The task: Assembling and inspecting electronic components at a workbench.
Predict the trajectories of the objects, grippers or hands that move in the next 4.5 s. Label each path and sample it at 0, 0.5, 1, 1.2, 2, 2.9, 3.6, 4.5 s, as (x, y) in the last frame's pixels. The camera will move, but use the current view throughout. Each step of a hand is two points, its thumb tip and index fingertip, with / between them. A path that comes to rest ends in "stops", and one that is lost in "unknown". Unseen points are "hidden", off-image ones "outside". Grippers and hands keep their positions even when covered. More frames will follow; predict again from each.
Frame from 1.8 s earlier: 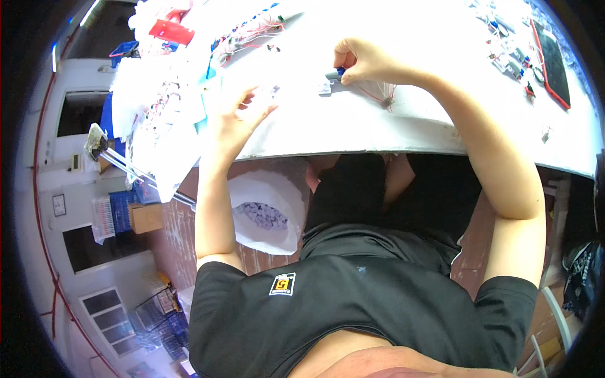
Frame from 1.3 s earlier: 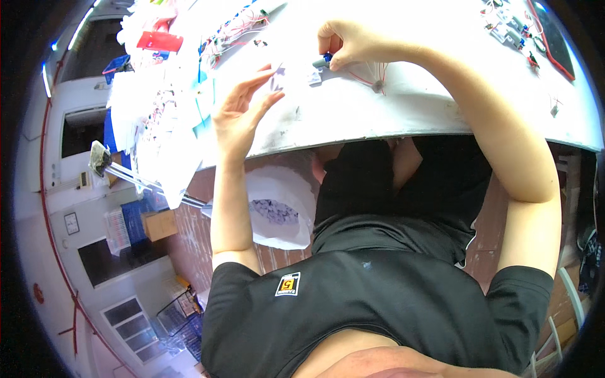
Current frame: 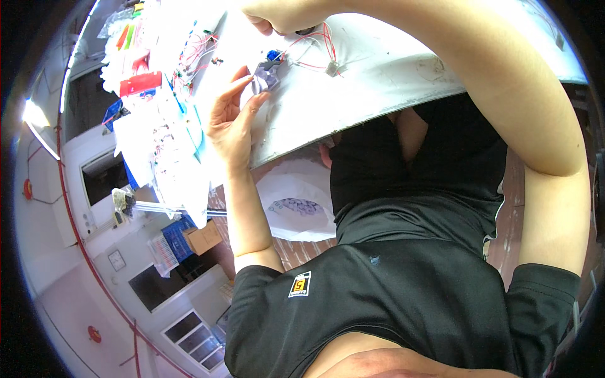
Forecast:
gray gearbox with motor and red wires: (270, 63) (270, 63) (270, 63) (270, 63) (274, 64) (283, 58) (268, 68) (268, 46)
gray plastic gearbox cover: (263, 81) (269, 78) (270, 78) (272, 75) (278, 72) (275, 72) (256, 84) (273, 49)
left hand: (261, 98)/(246, 78) (270, 95)/(256, 78) (269, 93)/(259, 74) (271, 92)/(261, 72) (272, 91)/(267, 72) (263, 93)/(255, 77) (257, 96)/(253, 82) (262, 65)/(254, 53)
right hand: (277, 23)/(276, 21) (284, 33)/(281, 32) (309, 41)/(305, 41) (304, 48)/(298, 46) (276, 58)/(271, 53) unknown

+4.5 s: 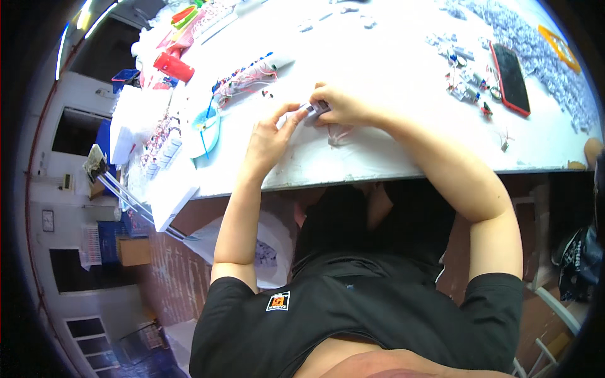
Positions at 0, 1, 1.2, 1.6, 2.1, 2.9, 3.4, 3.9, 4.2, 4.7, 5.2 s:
gray gearbox with motor and red wires: (317, 110) (317, 102) (311, 90) (233, 201) (174, 229) (155, 246) (175, 241) (182, 240) (184, 237) (180, 234) (181, 233)
light blue shallow bowl: (203, 132) (203, 132) (203, 132) (203, 132) (203, 132) (203, 132) (202, 143) (216, 134) (225, 132) (276, 119) (262, 119)
left hand: (303, 120)/(300, 108) (219, 169)/(209, 160) (180, 200)/(181, 198) (243, 218)/(215, 198) (180, 235)/(169, 229) (157, 254)/(154, 250) (176, 248)/(174, 245) (182, 248)/(180, 244) (184, 245)/(181, 242) (180, 242)/(176, 239) (182, 241)/(176, 237)
right hand: (317, 126)/(311, 107) (325, 112)/(320, 99) (321, 100)/(317, 88) (258, 193)/(243, 182) (202, 223)/(179, 190) (214, 194)/(212, 185) (193, 142)/(188, 136) (185, 136)/(194, 127) (190, 136)/(200, 126) (220, 120)/(238, 108) (212, 124)/(197, 159)

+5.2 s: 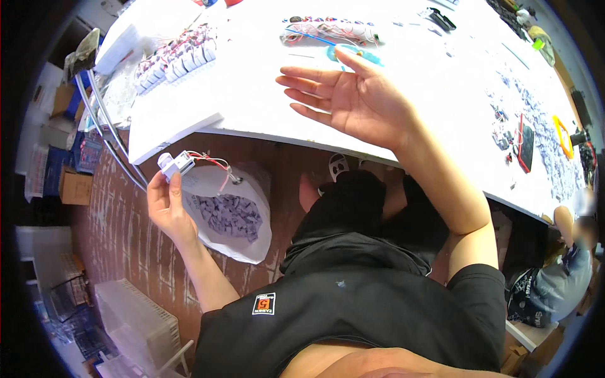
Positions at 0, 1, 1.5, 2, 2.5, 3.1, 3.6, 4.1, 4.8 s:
gray gearbox with motor and red wires: (179, 164) (129, 176) (101, 185) (145, 161) (117, 138) (124, 112) (130, 95) (168, 91) (169, 94)
white foam tray of gearboxes: (175, 96) (175, 96) (179, 92) (208, 97) (227, 99) (228, 109) stops
left hand: (174, 177)/(166, 169) (141, 34)/(125, 30) (99, 200)/(90, 191) (140, 177)/(130, 171) (109, 159)/(98, 149) (122, 44)/(119, 38) (136, 89)/(126, 85) (169, 104)/(157, 100) (168, 107)/(156, 103)
right hand: (338, 45)/(282, 70) (345, 165)/(337, 173) (218, 116)/(211, 101) (263, 134)/(262, 116) (290, 141)/(288, 117) (211, 81)/(218, 64) (220, 62)/(223, 58) (226, 62)/(229, 60) (232, 63)/(237, 61)

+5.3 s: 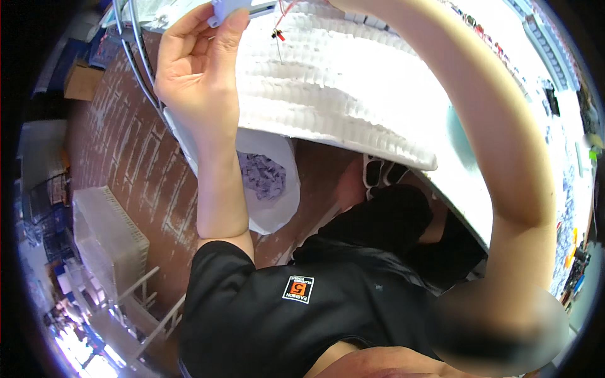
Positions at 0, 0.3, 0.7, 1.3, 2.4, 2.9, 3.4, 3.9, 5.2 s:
gray gearbox with motor and red wires: (241, 9) (243, 3) outside outside (332, 1) (325, 1) outside outside outside
left hand: (229, 20)/(210, 9) (245, 11)/(218, 0) outside outside (336, 1)/outside (317, 6)/outside (325, 3)/outside outside outside
right hand: outside outside outside outside (417, 237)/(408, 210) (474, 252)/(472, 237) (490, 254)/(489, 238) (504, 259)/(507, 246) (504, 251)/(505, 239)

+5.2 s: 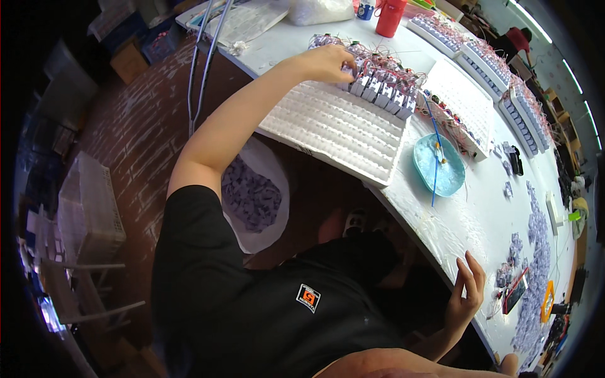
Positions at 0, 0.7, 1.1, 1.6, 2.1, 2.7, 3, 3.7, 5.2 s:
left hand: (349, 75)/(349, 68) (345, 58)/(342, 56) (347, 66)/(341, 67) (334, 58)/(333, 56) (341, 59)/(339, 55) (346, 73)/(341, 64) (345, 73)/(341, 66) (344, 84)/(350, 73) (345, 76)/(345, 64)
right hand: (461, 274)/(460, 260) (391, 111)/(388, 107) (356, 65)/(356, 63) (354, 62)/(359, 59) (361, 65)/(361, 62) (355, 69)/(351, 53) (358, 69)/(353, 52) (358, 64)/(352, 50) (427, 262)/(427, 244)

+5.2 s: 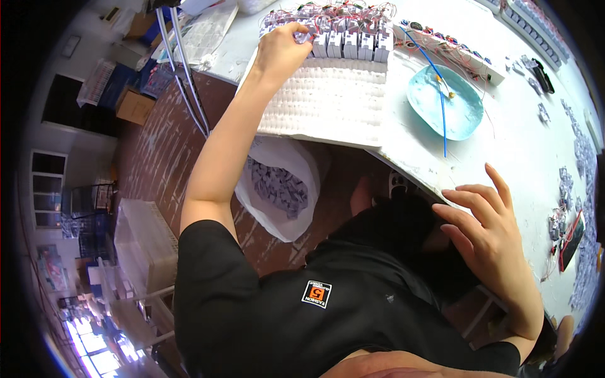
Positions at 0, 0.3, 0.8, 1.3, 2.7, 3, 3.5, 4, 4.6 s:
gray gearbox with motor and red wires: (304, 41) (300, 42) (300, 41) (296, 45) (297, 42) (297, 40) (300, 41) (286, 41) (289, 34)
left hand: (308, 43)/(304, 30) (303, 40)/(286, 33) (305, 40)/(291, 47) (297, 49)/(288, 49) (304, 48)/(288, 51) (305, 50)/(289, 55) (307, 53)/(292, 56) (290, 44)/(284, 43) (300, 3)/outside
right hand: (452, 230)/(442, 210) (470, 268)/(468, 251) (475, 278)/(480, 263) (461, 274)/(464, 260) (473, 285)/(480, 272) (469, 280)/(478, 265) (463, 276)/(471, 260) (464, 283)/(470, 269) (464, 277)/(472, 261)

